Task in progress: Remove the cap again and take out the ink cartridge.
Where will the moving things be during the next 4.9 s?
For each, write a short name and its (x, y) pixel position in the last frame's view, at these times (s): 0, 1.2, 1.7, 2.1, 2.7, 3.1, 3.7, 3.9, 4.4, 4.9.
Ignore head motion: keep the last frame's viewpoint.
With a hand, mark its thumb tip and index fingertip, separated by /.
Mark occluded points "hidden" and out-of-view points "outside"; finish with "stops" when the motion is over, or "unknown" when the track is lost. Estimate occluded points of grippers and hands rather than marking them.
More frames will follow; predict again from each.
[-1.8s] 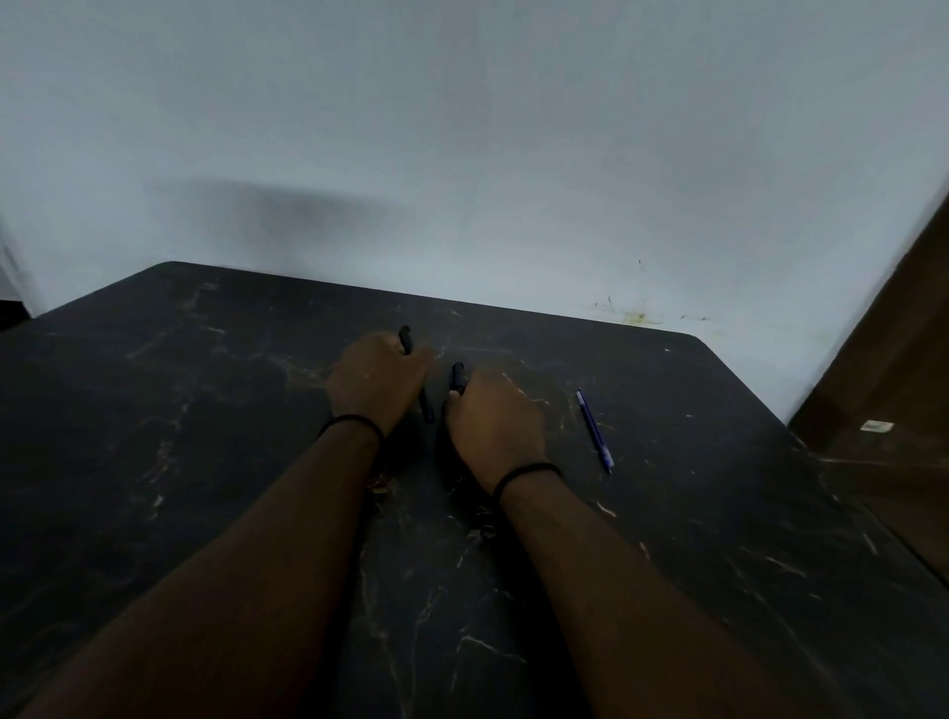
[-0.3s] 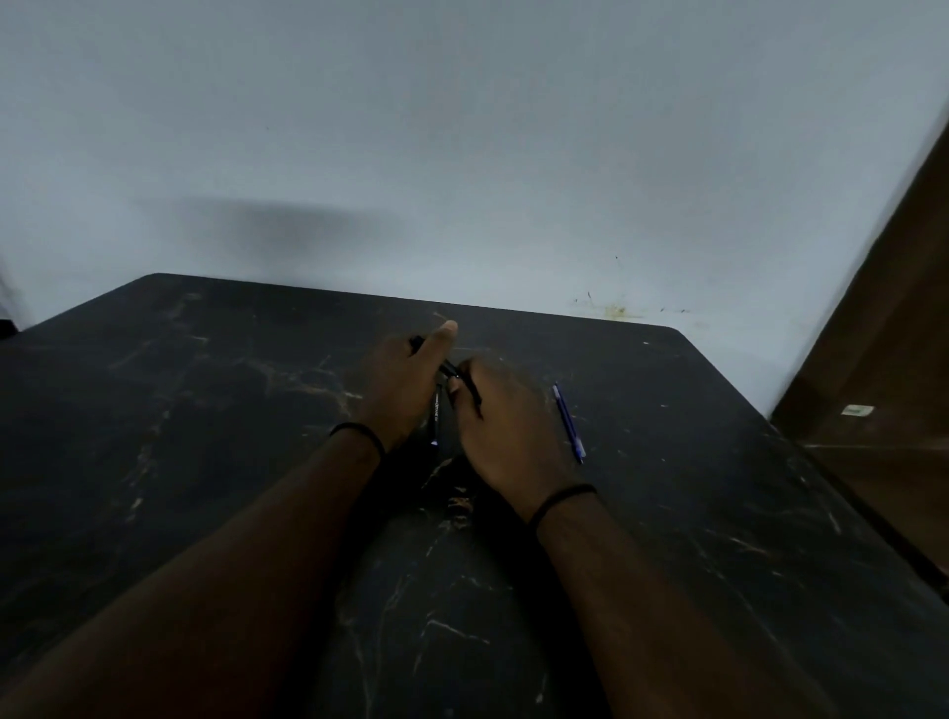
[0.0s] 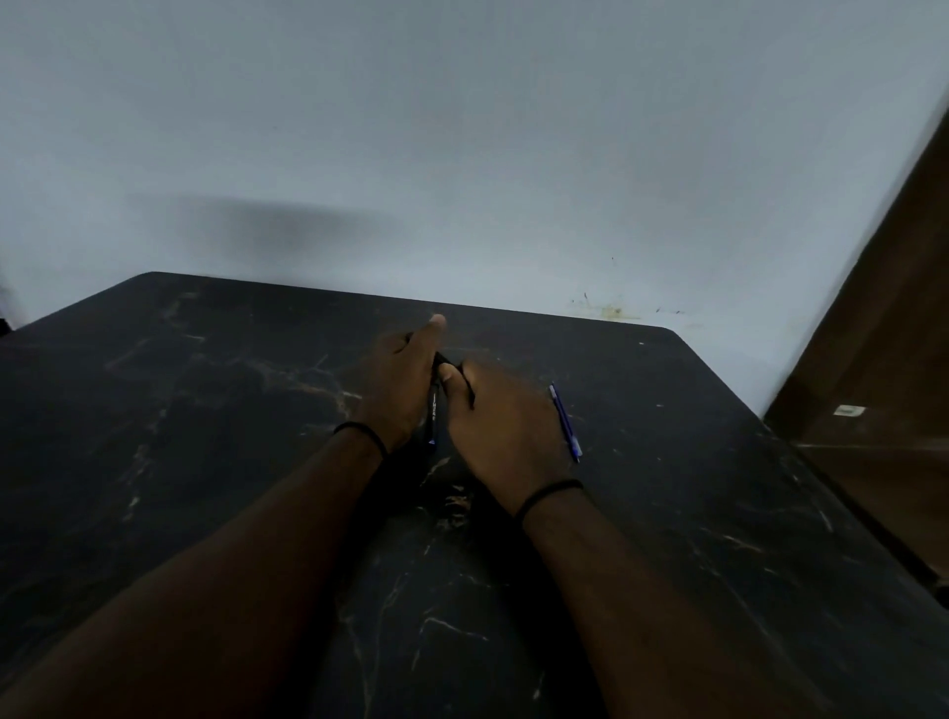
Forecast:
black pen barrel: (464, 384) (491, 389) (483, 393) (481, 397) (484, 388) (480, 383) (482, 385) (481, 388) stops
black pen cap: (412, 341) hidden hidden hidden hidden hidden (347, 393) stops
black pen grip with blue tip: (442, 360) (460, 352) (459, 335) (456, 337) (454, 334) (450, 340) stops
left hand: (439, 315)/(428, 374) (372, 332)/(349, 341) (450, 326)/(479, 324) (453, 323)/(488, 322) (454, 321)/(478, 322) (455, 325)/(473, 327) (454, 327)/(475, 329) (454, 330)/(477, 333) stops
right hand: (448, 363)/(461, 401) (478, 366)/(475, 376) (473, 360)/(456, 381) (467, 362)/(464, 388) (481, 355)/(456, 371) (467, 358)/(457, 374) (482, 360)/(466, 392) (457, 377)/(468, 373) stops

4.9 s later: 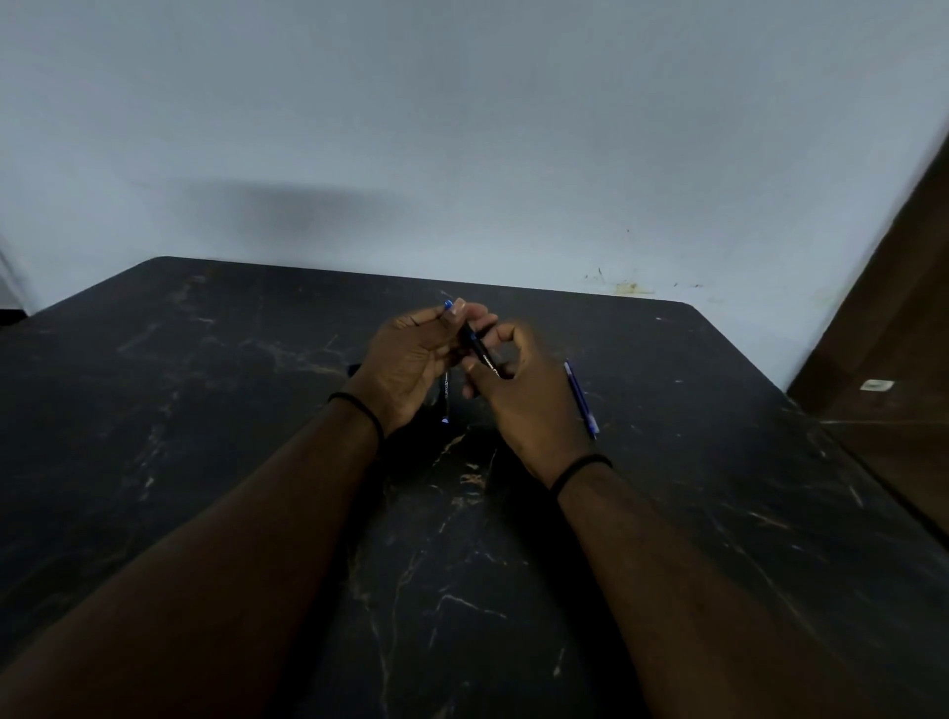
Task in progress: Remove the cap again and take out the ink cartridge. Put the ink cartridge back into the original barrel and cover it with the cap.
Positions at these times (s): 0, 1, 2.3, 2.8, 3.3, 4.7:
black pen barrel: (495, 369) (502, 368) (515, 370) (534, 355) (516, 357) (493, 341)
blue ink cartridge: hidden hidden (482, 346) (524, 314) (536, 299) (601, 385)
left hand: (462, 304)/(483, 312) (468, 308)/(484, 317) (406, 355)/(396, 352) (462, 310)/(451, 310) (523, 375)/(530, 371) (503, 348)/(489, 357)
right hand: (469, 353)/(479, 349) (483, 344)/(480, 356) (490, 353)/(488, 370) (523, 315)/(515, 322) (530, 307)/(528, 309) (588, 374)/(598, 381)

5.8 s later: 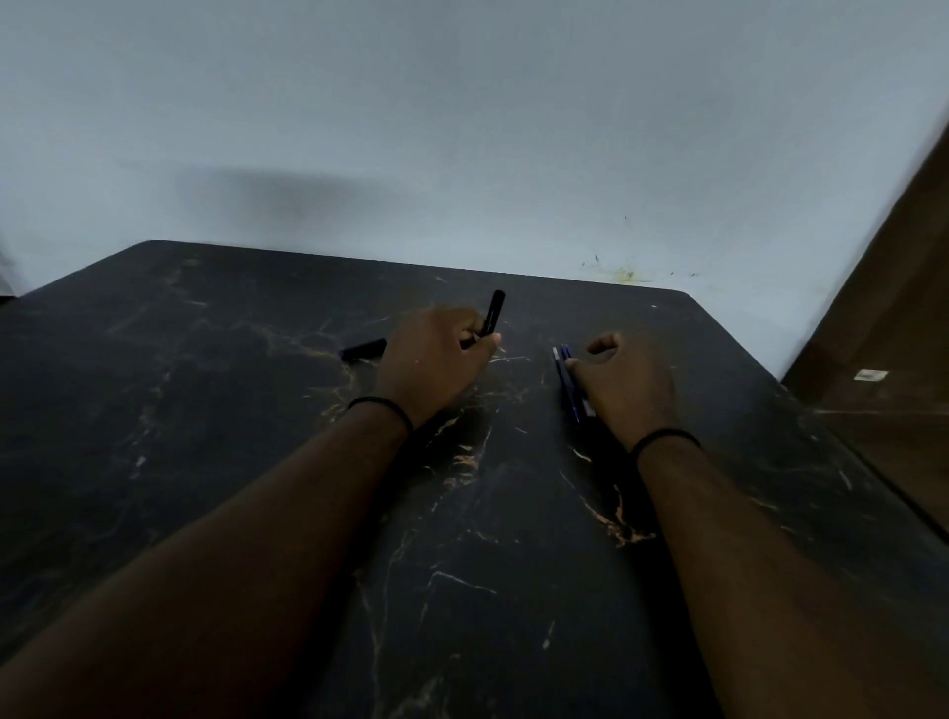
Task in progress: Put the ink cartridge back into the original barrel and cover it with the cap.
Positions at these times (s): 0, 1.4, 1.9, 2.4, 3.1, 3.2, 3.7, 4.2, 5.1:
black pen barrel: (486, 326) (433, 307) (440, 308) (451, 314) (485, 320) (489, 329) (527, 351) stops
black pen grip with blue tip: hidden hidden hidden hidden hidden hidden (425, 364) (426, 364) (425, 300)
blue ink cartridge: (568, 383) (512, 290) (532, 303) (541, 299) (518, 289) (514, 304) (537, 303) (533, 307) (502, 324)
left hand: (498, 332)/(482, 345) (446, 309)/(437, 322) (449, 308)/(439, 316) (459, 307)/(454, 304) (493, 316)/(490, 310) (496, 325)/(497, 320) (390, 299)/(382, 326) (420, 340)/(393, 355) (424, 288)/(430, 315)
right hand: (567, 357)/(587, 348) (517, 326)/(518, 274) (531, 289)/(503, 299) (546, 286)/(518, 294) (501, 316)/(519, 291) (498, 322)/(509, 297) (523, 316)/(523, 317) (521, 321)/(520, 324) (503, 333)/(502, 351)

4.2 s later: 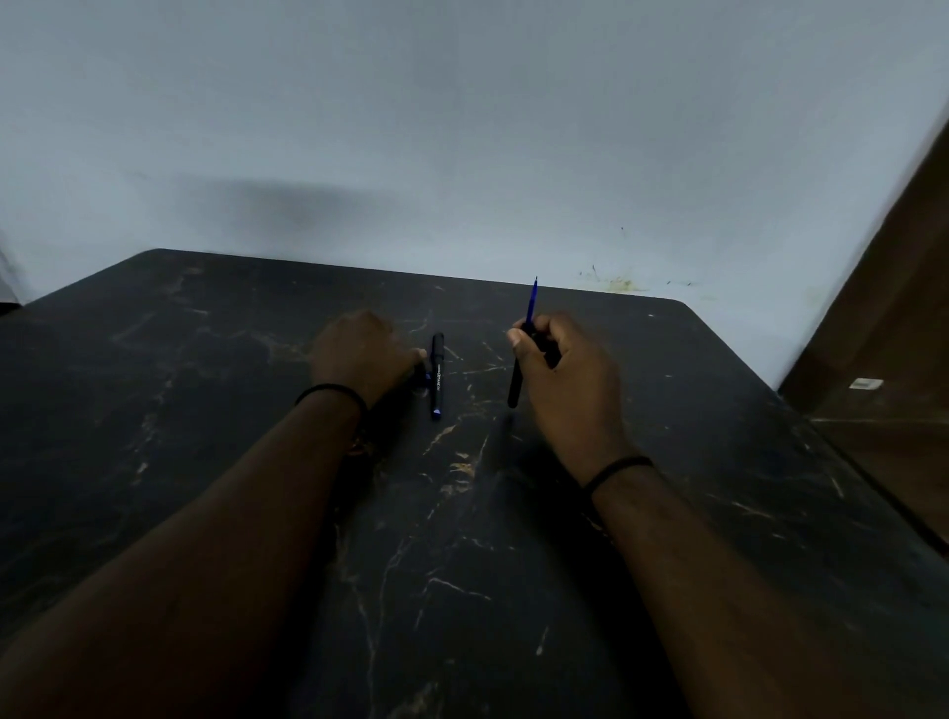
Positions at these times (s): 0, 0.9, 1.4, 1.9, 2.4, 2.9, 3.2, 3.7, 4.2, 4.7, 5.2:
black pen grip with blue tip: (424, 372) (423, 310) (444, 318) (476, 333) (486, 329) (485, 328) (485, 330) (483, 329) (481, 328) (477, 328) (473, 327)
blue ink cartridge: (529, 317) (498, 333) (485, 350) hidden hidden hidden hidden hidden hidden hidden hidden
left hand: (418, 349)/(391, 363) (422, 298)/(428, 325) (432, 311)/(445, 318) (462, 319)/(466, 336) (478, 318)/(478, 335) (479, 319)/(485, 330) (477, 321)/(481, 329) (474, 321)/(482, 329) (474, 323)/(481, 330) (471, 320)/(479, 330) (469, 318)/(468, 336)
right hand: (517, 330)/(517, 333) (500, 342)/(499, 359) (495, 359)/(493, 373) (497, 354)/(494, 350) (503, 359)/(512, 358) (505, 350)/(503, 347) (509, 350)/(512, 367) (506, 348)/(507, 365) (497, 356)/(514, 349) (503, 358)/(514, 364) (505, 346)/(507, 375)

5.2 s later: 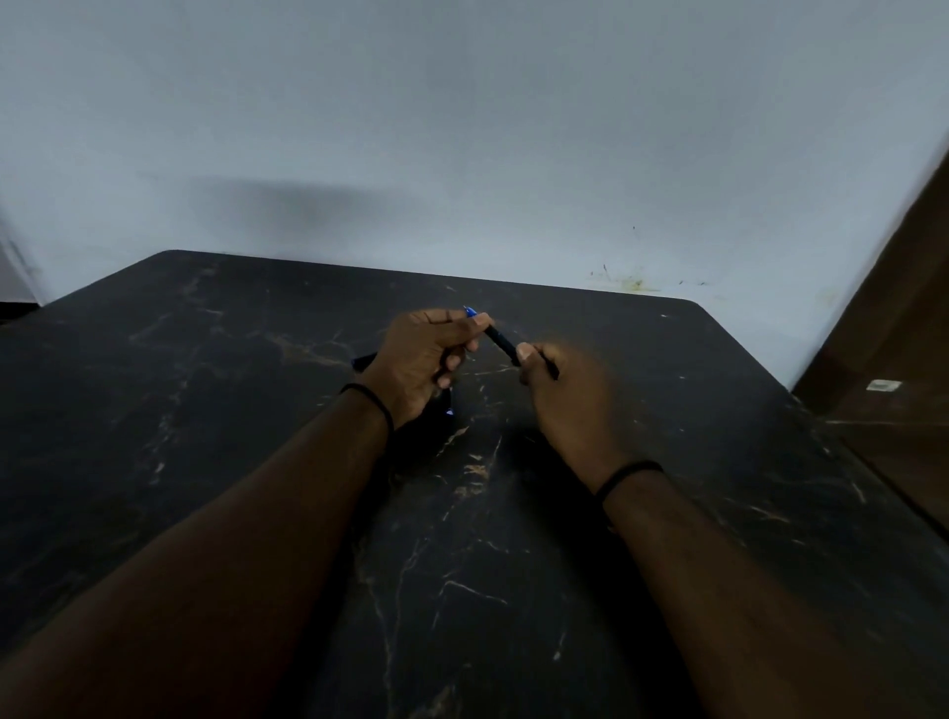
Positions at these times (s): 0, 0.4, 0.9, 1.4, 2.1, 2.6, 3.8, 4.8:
black pen barrel: (529, 368) (526, 369) (520, 375) (517, 366) (504, 371) (505, 369) (512, 361) (515, 359)
black pen cap: (365, 362) (365, 362) (365, 362) (385, 344) (412, 319) (425, 320) (451, 330) (463, 322)
black pen grip with blue tip: (486, 328) (485, 329) (482, 327) (484, 322) (463, 345) (465, 342) hidden hidden
left hand: (482, 319)/(481, 337) (482, 320)/(486, 337) (476, 317)/(485, 324) (404, 315)/(391, 313) (398, 297)/(403, 305) (409, 297)/(416, 306) (450, 315)/(463, 303) (462, 327)/(470, 307)
right hand: (519, 347)/(520, 376) (519, 347)/(519, 371) (511, 354)/(503, 376) (515, 350)/(503, 376) (496, 367)/(496, 375) (498, 362)/(497, 375) (501, 362)/(501, 358) (514, 349)/(512, 372)

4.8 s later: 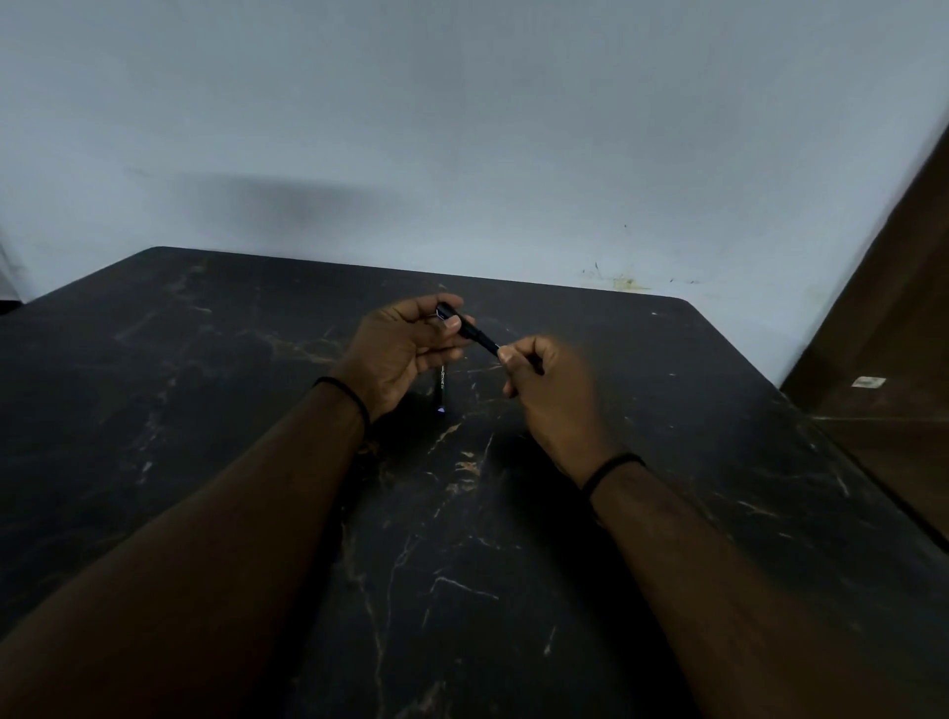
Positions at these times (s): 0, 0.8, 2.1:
black pen barrel: (506, 356) (489, 374) (461, 387)
black pen cap: (454, 319) (468, 329) (459, 347)
left hand: (453, 324)/(461, 304) (448, 298)/(449, 299) (411, 311)/(415, 341)
right hand: (505, 346)/(502, 369) (483, 365)/(500, 388) (467, 347)/(480, 369)

